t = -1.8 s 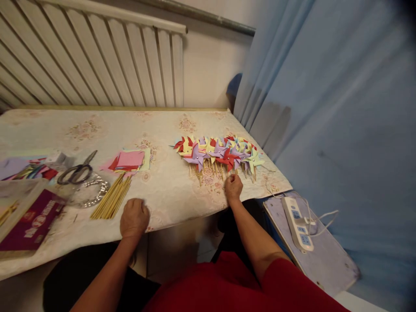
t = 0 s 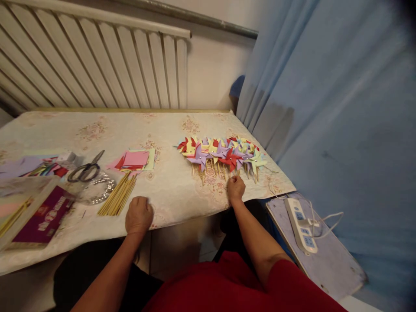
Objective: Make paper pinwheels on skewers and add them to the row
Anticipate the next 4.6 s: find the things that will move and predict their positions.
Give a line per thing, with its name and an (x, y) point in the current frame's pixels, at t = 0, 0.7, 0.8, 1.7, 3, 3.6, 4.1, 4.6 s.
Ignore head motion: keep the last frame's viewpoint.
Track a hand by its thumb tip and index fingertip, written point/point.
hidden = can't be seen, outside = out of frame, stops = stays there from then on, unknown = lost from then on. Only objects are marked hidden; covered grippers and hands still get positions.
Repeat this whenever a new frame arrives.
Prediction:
purple paper pinwheel on a skewer: (199, 157) (199, 157) (199, 157) (199, 157) (199, 157) (199, 157) (197, 162) (207, 163)
right hand: (232, 180)/(231, 178) (232, 178)/(229, 178) (232, 178)/(229, 179) (234, 176)/(232, 178) (212, 182)/(210, 184) (205, 180)/(203, 183) (205, 184)/(203, 187) (213, 184)/(211, 187)

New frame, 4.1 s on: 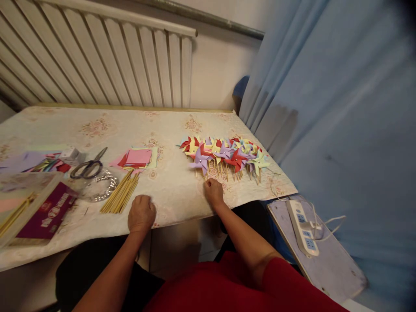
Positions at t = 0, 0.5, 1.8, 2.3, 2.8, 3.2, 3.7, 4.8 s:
purple paper pinwheel on a skewer: (200, 161) (211, 163) (217, 155) stops
right hand: (208, 183)/(206, 187) (215, 184)/(213, 187) (219, 178)/(217, 179) (222, 181)/(219, 181) stops

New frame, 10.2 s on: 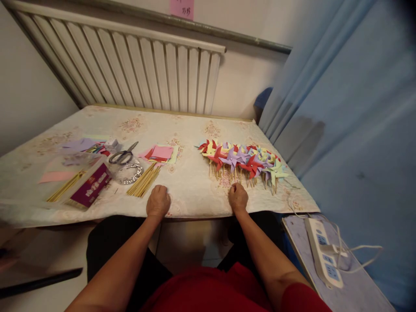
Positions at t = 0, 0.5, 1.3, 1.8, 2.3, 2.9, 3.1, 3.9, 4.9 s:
right hand: (234, 187)/(232, 187) (234, 187)/(232, 187) (234, 187)/(232, 187) (234, 187)/(232, 187) (234, 188)/(231, 188) (246, 191)/(243, 192) (245, 192)/(242, 193) (241, 191)/(238, 192) (227, 190)/(229, 185)

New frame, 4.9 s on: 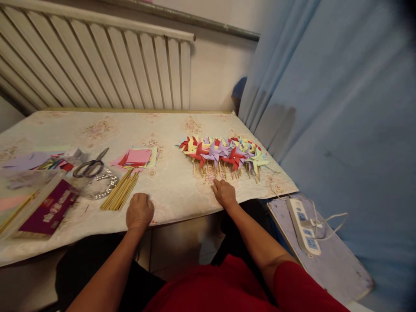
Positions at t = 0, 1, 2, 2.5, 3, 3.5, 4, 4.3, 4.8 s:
left hand: (147, 200)/(149, 198) (147, 200)/(149, 200) (146, 203)/(149, 203) (146, 204)/(149, 203) (146, 204)/(149, 203) (146, 204)/(149, 203) (146, 203)/(149, 203) (147, 197)/(150, 196) (152, 186)/(154, 186)
right hand: (213, 187)/(215, 181) (214, 186)/(215, 184) (215, 187)/(216, 186) (215, 187)/(216, 186) (216, 187)/(216, 186) (215, 187)/(216, 186) (216, 187)/(216, 186) (215, 188)/(216, 186) (191, 183)/(190, 184)

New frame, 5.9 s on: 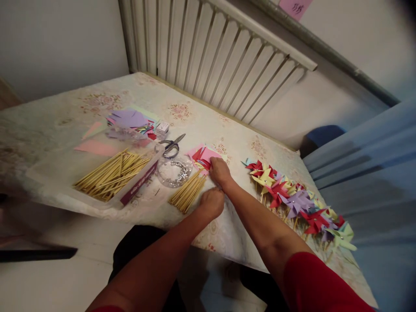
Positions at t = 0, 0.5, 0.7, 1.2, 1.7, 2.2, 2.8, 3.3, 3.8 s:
pink paper square: (211, 156) (220, 153) (231, 149) (232, 162) (237, 165) (233, 204) stops
red paper square: hidden (211, 158) (211, 158) (210, 164) (203, 164) (203, 165) (202, 164) (198, 164) (207, 158)
left hand: (221, 198)/(221, 196) (223, 198)/(222, 196) (223, 190)/(223, 189) (223, 176)/(221, 171) (220, 172)/(219, 172) (218, 174)/(221, 180) unknown
right hand: (213, 165)/(210, 164) (226, 154)/(223, 154) (240, 152)/(234, 151) (242, 161)/(237, 160) (247, 165)/(243, 164) (246, 188)/(244, 185) (213, 170)/(210, 167) (201, 176)/(196, 162) (218, 158)/(212, 153)

